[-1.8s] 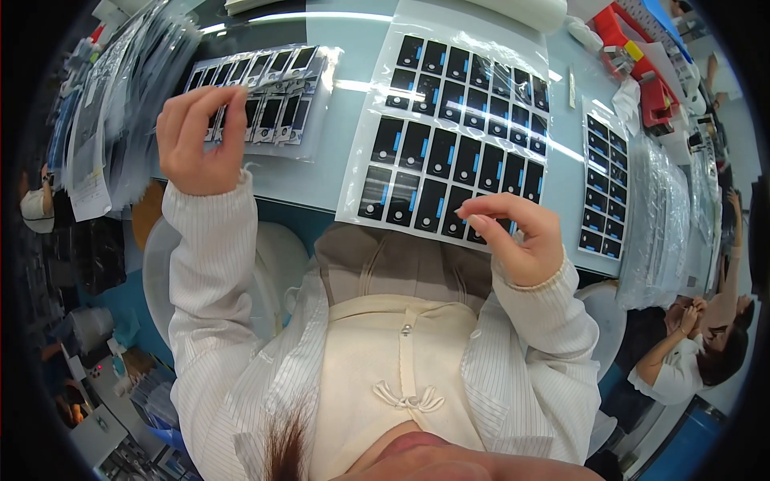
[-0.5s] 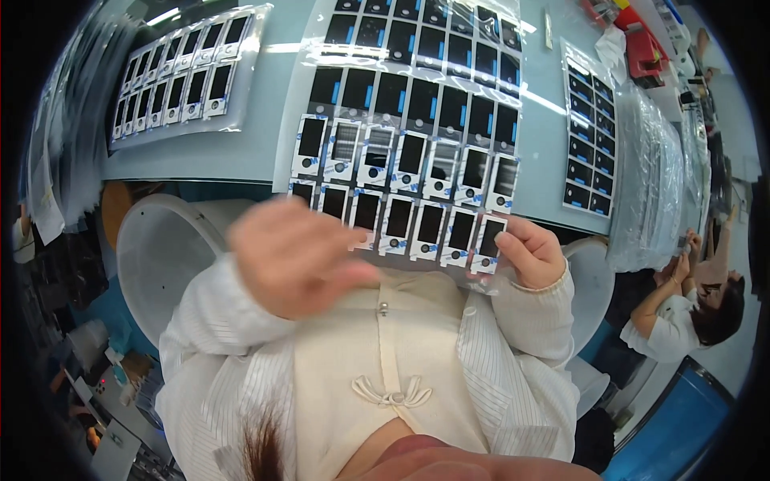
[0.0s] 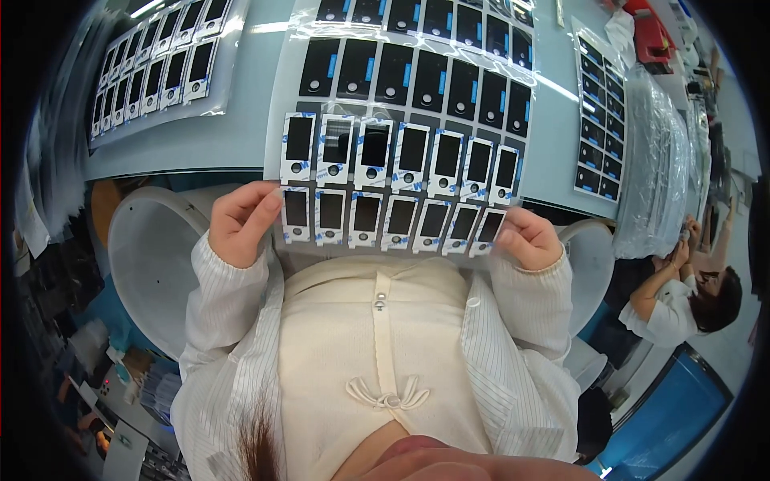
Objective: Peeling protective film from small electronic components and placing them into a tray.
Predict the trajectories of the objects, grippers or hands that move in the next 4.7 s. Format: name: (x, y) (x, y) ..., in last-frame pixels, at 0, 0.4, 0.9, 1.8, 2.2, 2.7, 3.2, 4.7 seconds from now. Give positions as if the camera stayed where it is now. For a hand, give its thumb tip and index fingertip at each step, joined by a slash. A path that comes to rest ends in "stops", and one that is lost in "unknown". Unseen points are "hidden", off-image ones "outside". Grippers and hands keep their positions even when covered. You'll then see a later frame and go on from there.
clear plastic sheet of black screen panels: (397, 189) (395, 183) (385, 174) (383, 176) (386, 176) (388, 184) (385, 187) (402, 197)
bunch of white and blue adhesive backing films: hidden hidden hidden (345, 143) (341, 138) (383, 149) (380, 145) (464, 156)
left hand: (273, 198)/(286, 192) (277, 195)/(280, 183) (279, 194)/(285, 180) (282, 196)/(285, 188) (283, 196)/(285, 188) (280, 194)/(282, 188) (279, 195)/(280, 188) (268, 197)/(270, 190)
right hand: (506, 232)/(487, 217) (479, 255)/(485, 225) (312, 194)/(299, 171) (349, 190)/(342, 173) (345, 172)/(341, 163) (386, 197)/(383, 186) (386, 186)/(383, 177) (486, 190)/(496, 178)

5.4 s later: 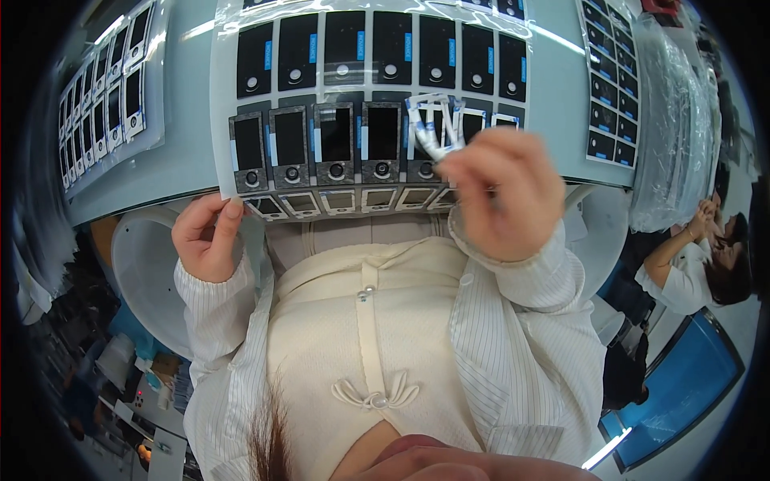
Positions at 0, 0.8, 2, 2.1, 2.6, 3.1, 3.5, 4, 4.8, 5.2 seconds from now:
clear plastic sheet of black screen panels: (379, 180) (371, 180) (365, 195) (361, 194) (397, 127) (377, 109) (336, 106) stops
bunch of white and blue adhesive backing films: (434, 125) (465, 141) (606, 134) (605, 138) (597, 143) (571, 175) (332, 151) (274, 148) (321, 145) (320, 136)
left hand: (236, 206)/(237, 198) (228, 206)/(232, 196) (212, 225)/(226, 218) (184, 224)/(194, 207) (221, 152)/(234, 137) (227, 144)/(215, 111) (304, 246)/(303, 244) (309, 212)/(313, 194) stops
right hand: (453, 164)/(460, 157) (460, 191)/(467, 180) (629, 157)/(626, 150) (628, 164)/(626, 156) (622, 165)/(618, 156) (602, 207)/(604, 201) (355, 218)/(359, 215) (284, 204)/(272, 189) (337, 206)/(316, 192) (339, 194)/(323, 181)

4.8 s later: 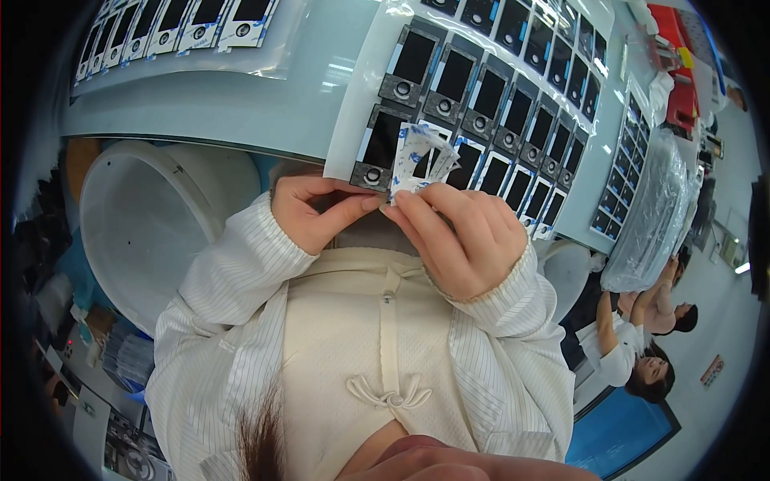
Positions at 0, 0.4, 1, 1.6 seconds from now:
bunch of white and blue adhesive backing films: (423, 156) (427, 148) (454, 165) (536, 172)
left hand: (368, 206)/(374, 192) (368, 203)/(373, 188) (399, 216)/(413, 199) (406, 227)/(411, 208)
right hand: (411, 215)/(413, 199) (419, 205)/(421, 190) (444, 216)/(449, 204) (536, 216)/(555, 216)

